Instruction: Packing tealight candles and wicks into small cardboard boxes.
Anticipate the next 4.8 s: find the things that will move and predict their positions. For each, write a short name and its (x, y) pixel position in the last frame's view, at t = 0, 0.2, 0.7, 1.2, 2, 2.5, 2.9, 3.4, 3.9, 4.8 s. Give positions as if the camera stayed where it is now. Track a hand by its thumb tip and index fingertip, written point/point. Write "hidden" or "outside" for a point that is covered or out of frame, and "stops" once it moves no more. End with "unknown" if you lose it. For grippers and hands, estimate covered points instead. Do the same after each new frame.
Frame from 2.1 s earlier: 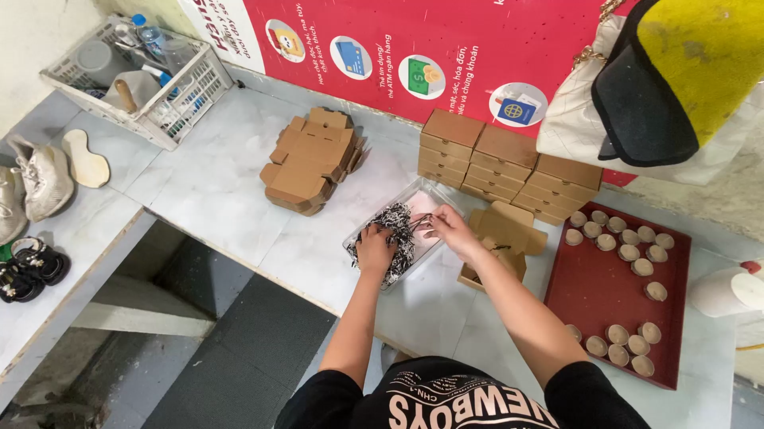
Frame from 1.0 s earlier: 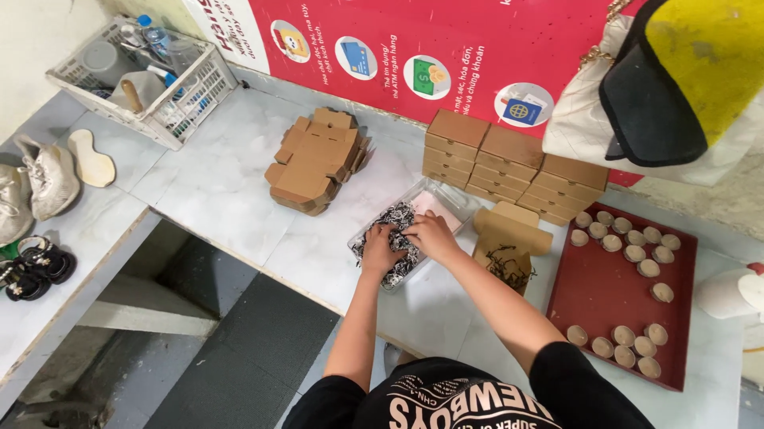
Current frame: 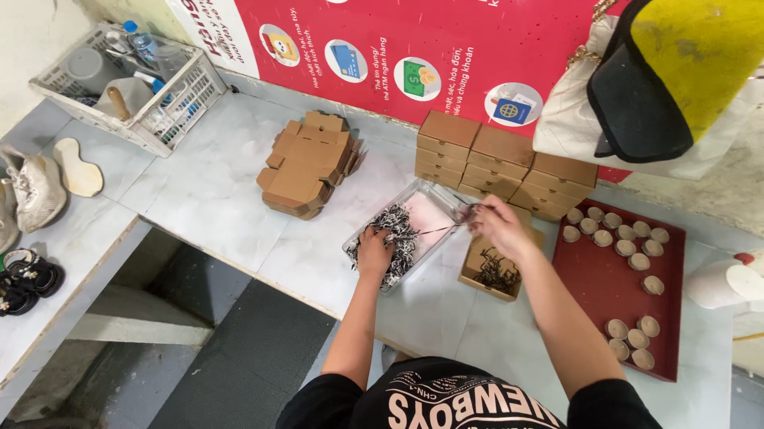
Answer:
left hand: (392, 246)/(390, 233) (392, 245)/(390, 233) (399, 254)/(389, 228) (400, 249)/(400, 240) (396, 246)/(395, 238) (411, 250)/(396, 237) (411, 254)/(397, 236) (414, 263)/(396, 238) (398, 255)/(396, 233) (384, 217)/(386, 207)
right hand: (479, 208)/(479, 210) (520, 221)/(521, 227) (475, 249)/(471, 240) (409, 241)/(411, 237) (529, 256)/(527, 255) (513, 276)/(508, 266) (491, 261)/(487, 253) (500, 266)/(492, 238) (507, 268)/(498, 251) (405, 235)/(406, 220)

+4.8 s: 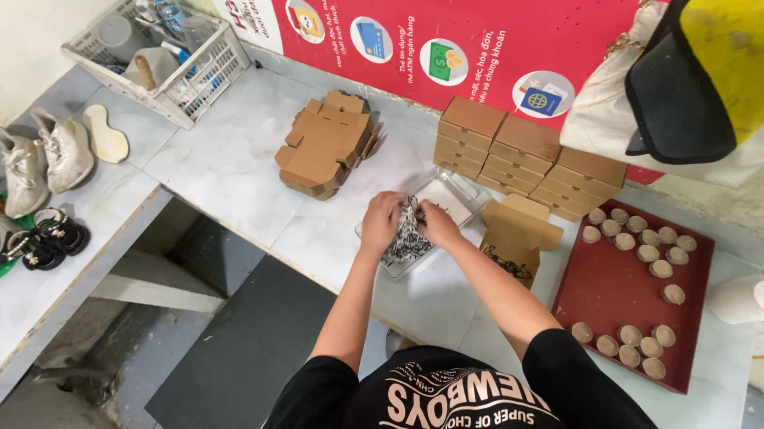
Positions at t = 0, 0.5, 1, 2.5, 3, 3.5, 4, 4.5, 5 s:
black and white shredded paper clump: (403, 231) (405, 232) (403, 232) (407, 228) (406, 233) (397, 229) (400, 235) (400, 235) (381, 235)
left hand: (399, 206)/(402, 196) (400, 234)/(393, 212) (405, 250)/(401, 219) (395, 218)/(380, 202) (429, 218)/(431, 213) (421, 242)/(399, 214) (477, 258)/(481, 242) (505, 282)/(500, 267) (413, 233)/(403, 216)
right hand: (419, 225)/(421, 211) (424, 223)/(419, 208) (422, 210)/(422, 206) (487, 203)/(480, 200) (484, 219)/(478, 214) (516, 276)/(508, 270) (506, 270)/(502, 255) (540, 269)/(525, 258) (432, 229)/(439, 213)

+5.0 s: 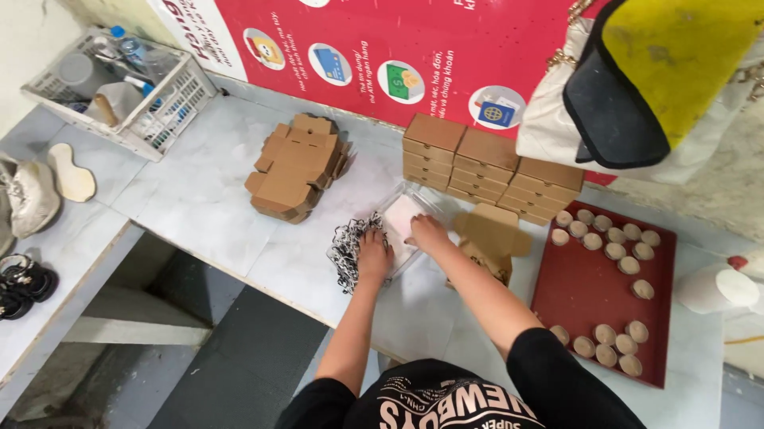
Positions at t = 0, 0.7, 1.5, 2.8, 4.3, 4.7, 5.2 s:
black and white shredded paper clump: (357, 253) (353, 254) (353, 259) (372, 253) stops
small clear plastic bag: hidden hidden (446, 213) (530, 274) (519, 247) (529, 248) (539, 266)
round beige tealight candle: (605, 335) (605, 335) (605, 335) (605, 335) (605, 335) (598, 318) (581, 279)
left hand: (390, 247)/(379, 231) (392, 254)/(379, 233) (412, 257)/(382, 235) (516, 271)/(516, 269) (498, 250)/(500, 243) (510, 258)/(512, 252) (526, 277)/(525, 272)
right hand: (409, 242)/(415, 225) (410, 237)/(417, 228) (464, 226)/(465, 222) (555, 296)/(563, 275) (612, 328)/(622, 330) (597, 328)/(614, 320) (592, 299)/(599, 275)

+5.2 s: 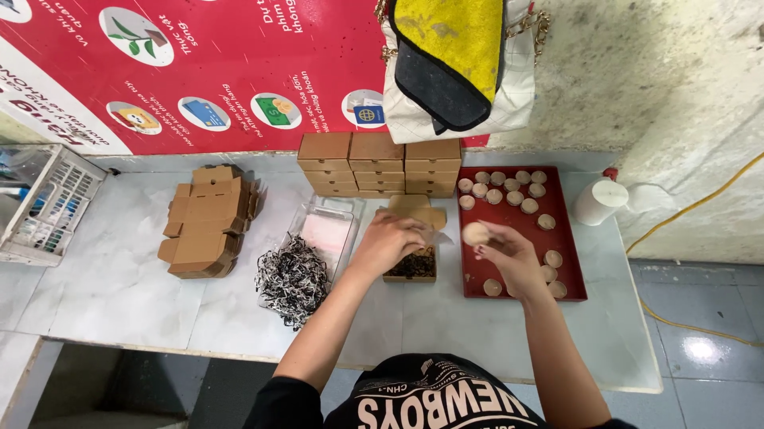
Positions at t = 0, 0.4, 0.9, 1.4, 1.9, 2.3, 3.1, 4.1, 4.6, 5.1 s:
small brown cardboard box: (411, 249) (411, 249) (411, 249) (411, 249) (406, 245) (407, 240) (395, 247) (388, 242) (381, 242) (374, 239)
small clear plastic bag: (430, 236) (428, 237) (418, 227) (413, 235) (407, 255) (407, 251) (393, 256) (386, 254) hidden hidden
round beige tealight candle: (475, 234) (424, 227) (422, 234) (418, 238) (408, 258) (411, 255) (398, 257) (390, 251) hidden hidden
left hand: (422, 249)/(420, 245) (420, 259)/(423, 251) (399, 232)/(394, 224) (386, 236)/(376, 226) (384, 257)/(376, 245) (379, 267)/(369, 235) (381, 283)/(331, 236) (369, 270)/(343, 227) (366, 272)/(338, 227) (352, 253)/(340, 226)
right hand: (481, 248)/(480, 225) (432, 236)/(422, 222) (439, 239)/(435, 234) (440, 241)/(440, 238) (422, 260)/(438, 241) (435, 256)/(438, 229) (425, 221)/(424, 210) (427, 234)/(418, 210) (407, 253)/(410, 213) (404, 254)/(393, 230)

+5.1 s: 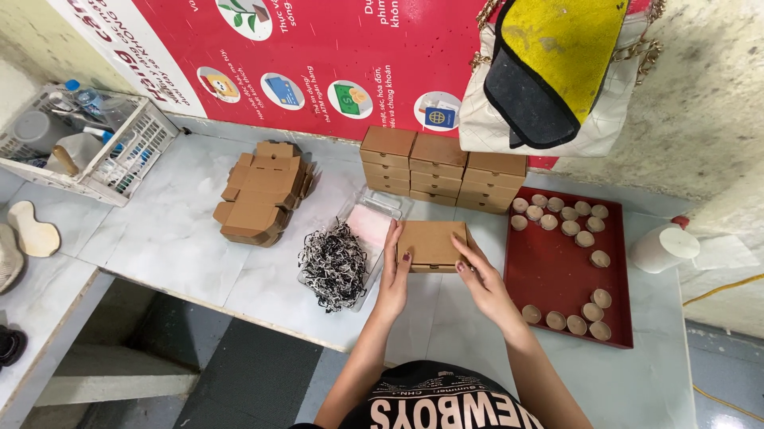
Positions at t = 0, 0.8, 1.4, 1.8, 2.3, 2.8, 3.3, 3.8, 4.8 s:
small brown cardboard box: (431, 245) (465, 243) (388, 213) (379, 207) stops
black and white shredded paper clump: (333, 266) (333, 266) (278, 275) (275, 274) (307, 281) (318, 274) (320, 269) (327, 267) (327, 267)
clear plastic container: (358, 241) (361, 243) (304, 245) (302, 245) (317, 247) (322, 242) (317, 237) (326, 236) (326, 236)
die-cut cardboard box blank: (260, 192) (260, 192) (260, 192) (260, 192) (260, 192) (260, 192) (257, 195) (243, 150) (423, 207)
left hand: (408, 254)/(401, 225) (380, 278)/(382, 250) (323, 277)/(321, 253) (322, 278)/(319, 253) (353, 259)/(346, 245) (290, 228)/(295, 222) (276, 219)/(271, 216) (207, 172)/(209, 176) (356, 228)/(363, 212)
right hand: (458, 266)/(452, 240) (468, 263)/(481, 242) (390, 227)/(398, 207) (382, 221)/(390, 205) (365, 238)/(364, 227) (358, 262)/(355, 238) (359, 258)/(356, 234) (361, 255)/(360, 231) (474, 241)/(467, 232)

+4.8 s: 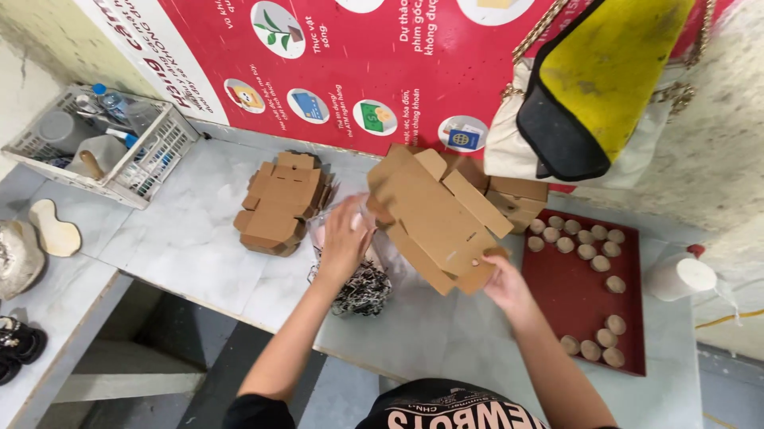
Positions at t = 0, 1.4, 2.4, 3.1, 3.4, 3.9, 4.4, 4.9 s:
die-cut cardboard box blank: (437, 220) (443, 265) (443, 277) (447, 265) (448, 264) (451, 267) stops
left hand: (374, 238)/(383, 224) (421, 308)/(408, 258) (417, 322)/(423, 258) (426, 298)/(425, 263) (427, 298)/(424, 291) (423, 247)/(407, 228) (427, 247)/(413, 225) (427, 243)/(418, 224)
right hand: (487, 257)/(480, 247) (487, 284)/(502, 273) (455, 307)/(461, 265) (456, 300)/(461, 280) (455, 307)/(458, 303) (455, 313)/(457, 307) stops

